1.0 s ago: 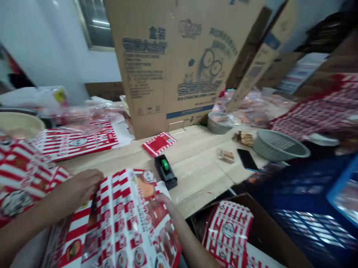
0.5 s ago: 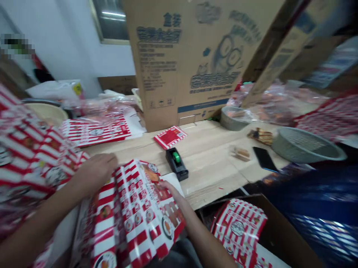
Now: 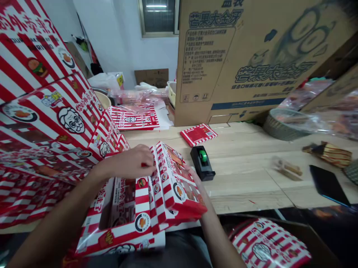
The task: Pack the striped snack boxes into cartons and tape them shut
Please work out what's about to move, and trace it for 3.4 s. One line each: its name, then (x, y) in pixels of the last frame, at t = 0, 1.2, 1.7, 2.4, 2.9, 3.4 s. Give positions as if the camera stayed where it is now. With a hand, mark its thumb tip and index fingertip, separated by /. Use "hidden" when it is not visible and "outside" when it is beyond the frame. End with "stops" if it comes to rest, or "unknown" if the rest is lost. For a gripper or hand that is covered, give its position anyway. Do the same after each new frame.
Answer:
stack of striped snack boxes: (176, 182) (174, 181) (164, 178) (193, 168) (177, 202) (175, 197)
red and white striped carton: (120, 212) (120, 212) (120, 212) (126, 209) (138, 209) (137, 201)
left hand: (155, 171)/(145, 178) (158, 240)/(158, 235) (159, 244)/(161, 248) (114, 190)/(123, 179) (128, 213)/(135, 176) (136, 192)/(144, 163)

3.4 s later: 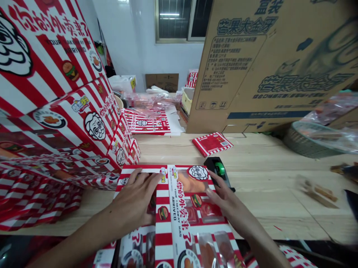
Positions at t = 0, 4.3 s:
stack of striped snack boxes: (199, 220) (189, 204)
red and white striped carton: (157, 222) (187, 198)
left hand: (153, 208)/(162, 175) (158, 171)/(153, 155)
right hand: (205, 188)/(206, 168) (216, 191)/(207, 179)

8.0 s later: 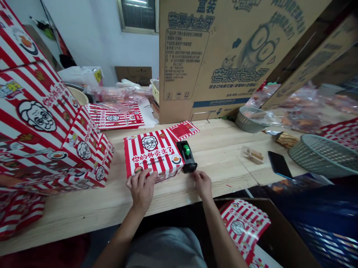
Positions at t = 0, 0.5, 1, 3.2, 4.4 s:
yellow striped snack packet: (286, 140) (286, 140) (286, 140) (242, 142) (255, 168)
left hand: (154, 176)/(156, 174) (154, 177)/(156, 171) (153, 177)/(154, 163) (221, 176)/(227, 166) (218, 159)/(207, 151)
right hand: (195, 171)/(194, 176) (162, 169)/(169, 174) (181, 179)/(185, 187) (235, 162)/(235, 152) (257, 170)/(260, 165)

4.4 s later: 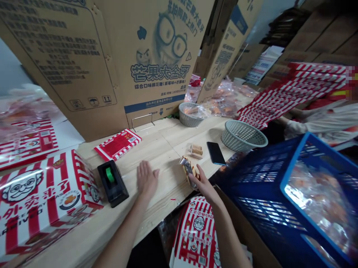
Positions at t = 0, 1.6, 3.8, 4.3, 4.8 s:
stack of flat striped carton blanks: (199, 234) (199, 234) (211, 257) (211, 262) outside
open brown cardboard box: (215, 234) (215, 234) outside outside outside
left hand: (159, 170)/(148, 162) (183, 196)/(185, 188) (170, 223)/(169, 216) (176, 247)/(176, 239) (184, 191)/(184, 180)
right hand: (191, 173)/(196, 163) (155, 215)/(157, 212) outside outside outside

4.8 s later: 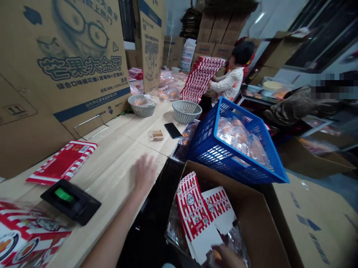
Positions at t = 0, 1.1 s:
left hand: (155, 169)/(152, 162) (168, 177)/(169, 175)
right hand: (204, 222)/(203, 219) (175, 177)/(174, 174)

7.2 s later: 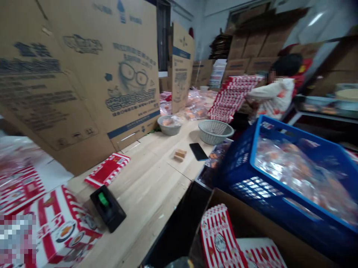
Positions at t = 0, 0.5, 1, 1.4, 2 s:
black tape dispenser: (107, 208) (107, 208) (107, 208) (105, 206) (112, 198)
yellow striped snack packet: hidden (152, 179) (163, 195) (142, 195) (131, 191)

